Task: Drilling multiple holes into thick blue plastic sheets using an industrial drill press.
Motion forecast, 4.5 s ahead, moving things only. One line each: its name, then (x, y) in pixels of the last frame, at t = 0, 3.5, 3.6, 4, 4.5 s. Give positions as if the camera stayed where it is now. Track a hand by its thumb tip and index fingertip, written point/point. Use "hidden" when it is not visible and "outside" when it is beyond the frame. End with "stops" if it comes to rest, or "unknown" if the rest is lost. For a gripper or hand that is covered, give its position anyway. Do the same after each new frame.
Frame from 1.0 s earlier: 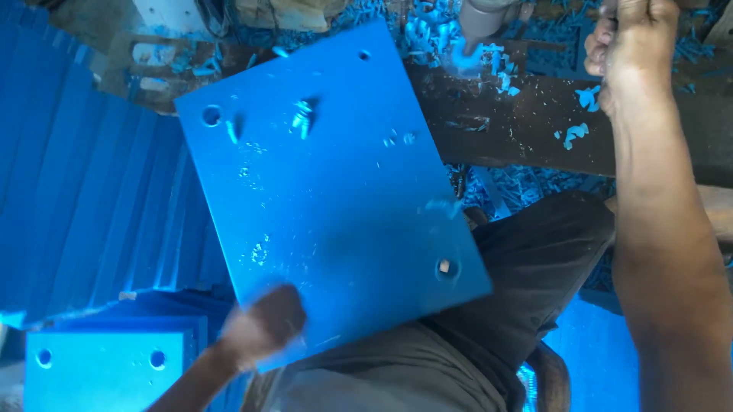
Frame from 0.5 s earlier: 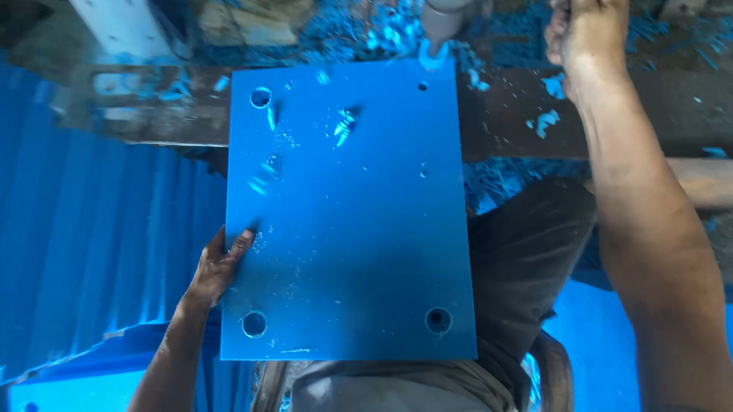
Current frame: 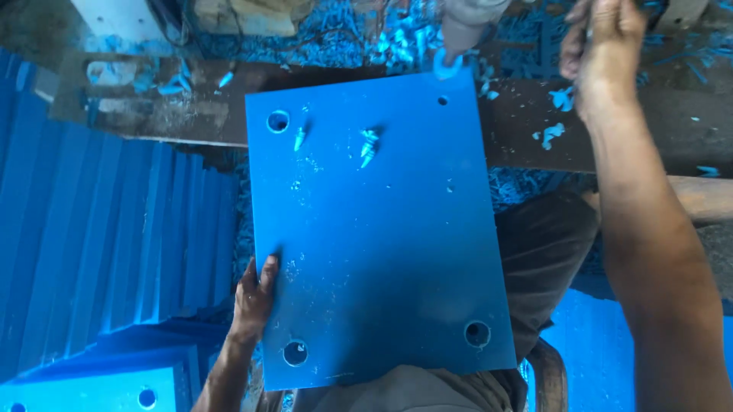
thick blue plastic sheet with corner holes: (376, 227) (372, 203) (378, 205) (372, 207) (372, 203)
metal drill press feed handle: (586, 29) hidden outside (614, 1) outside
left hand: (272, 257)/(267, 253) (372, 40)/(352, 51) (373, 46)/(352, 58) (372, 53)/(354, 63) (367, 43)/(353, 58)

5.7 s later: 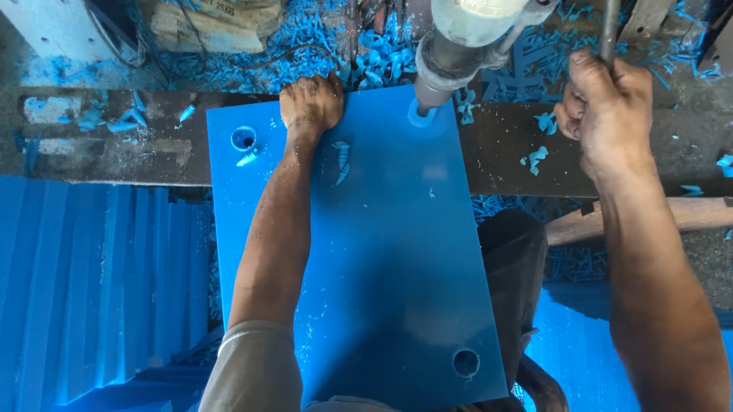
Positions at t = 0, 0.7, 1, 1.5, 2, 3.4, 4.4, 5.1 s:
metal drill press feed handle: (608, 44) (607, 48) (598, 51) (593, 49) (593, 53) (588, 47) (582, 43) (578, 41)
right hand: (578, 58)/(582, 90) (579, 65)/(584, 100) (573, 65)/(572, 97) (569, 63)/(563, 99) (567, 61)/(564, 104) (560, 55)/(555, 94) (556, 46)/(552, 82) (557, 37)/(550, 69)

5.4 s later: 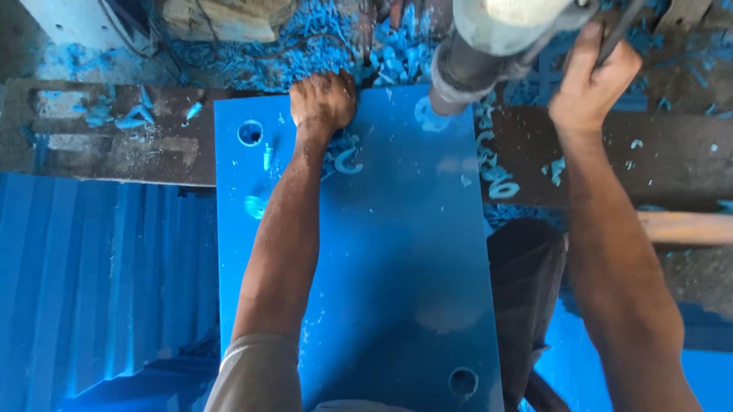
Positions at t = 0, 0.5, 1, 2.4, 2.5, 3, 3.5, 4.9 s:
metal drill press feed handle: (615, 37) (618, 34) (616, 25) (586, 48) stops
right hand: (594, 29)/(582, 66) (600, 29)/(592, 43) (592, 32)/(593, 40) (486, 111)/(504, 95) (454, 123)/(470, 103) (558, 165)/(574, 153) (452, 125)/(452, 94) (448, 125)/(460, 110)

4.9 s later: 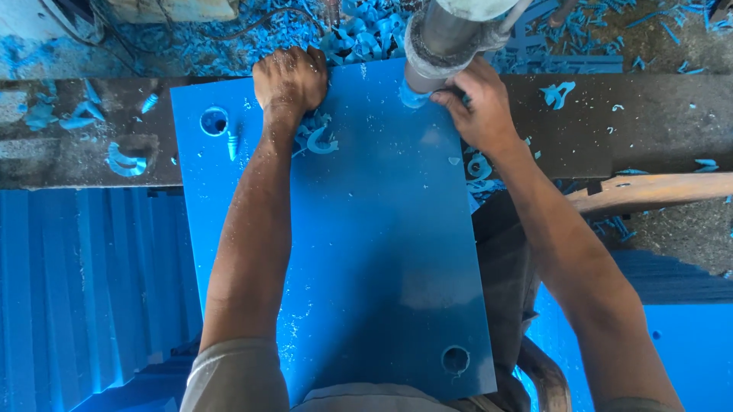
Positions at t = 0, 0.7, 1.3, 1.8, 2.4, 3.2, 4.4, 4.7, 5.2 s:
right hand: (429, 99)/(440, 82) (453, 88)/(461, 53) (523, 91)/(521, 71) (432, 95)/(437, 80) (423, 93)/(432, 70) (428, 86)/(436, 75) (450, 90)/(461, 65) (429, 92)/(434, 78) (558, 81)/(554, 65)

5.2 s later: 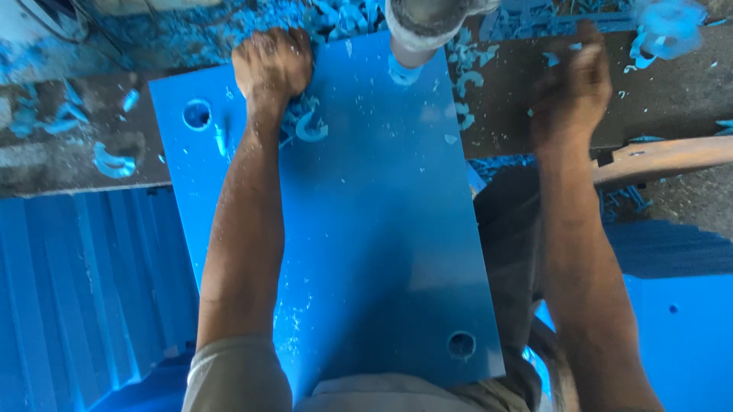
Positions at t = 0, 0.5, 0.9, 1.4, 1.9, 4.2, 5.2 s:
right hand: (561, 58)/(556, 41) (425, 68)/(429, 51) (466, 45)/(463, 30) (450, 63)/(446, 44) (450, 59)/(443, 39) (598, 91)/(643, 53) (628, 13)/(577, 70)

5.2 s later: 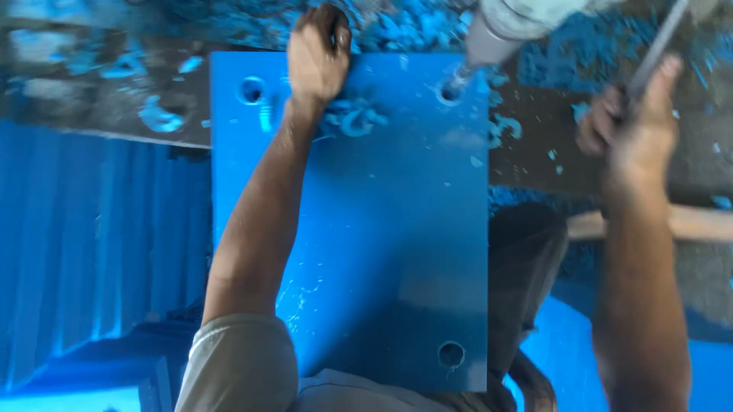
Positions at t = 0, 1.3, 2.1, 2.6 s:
thick blue plastic sheet with corner holes: (349, 220) (335, 257) (247, 297) (307, 397)
metal drill press feed handle: (655, 55) (687, 82) stops
left hand: (346, 30)/(336, 24) (212, 280)/(219, 268) outside/(73, 382) outside
right hand: (690, 77)/(626, 119) (569, 239)/(546, 241) (445, 303)/(415, 290) (486, 357)/(446, 330)

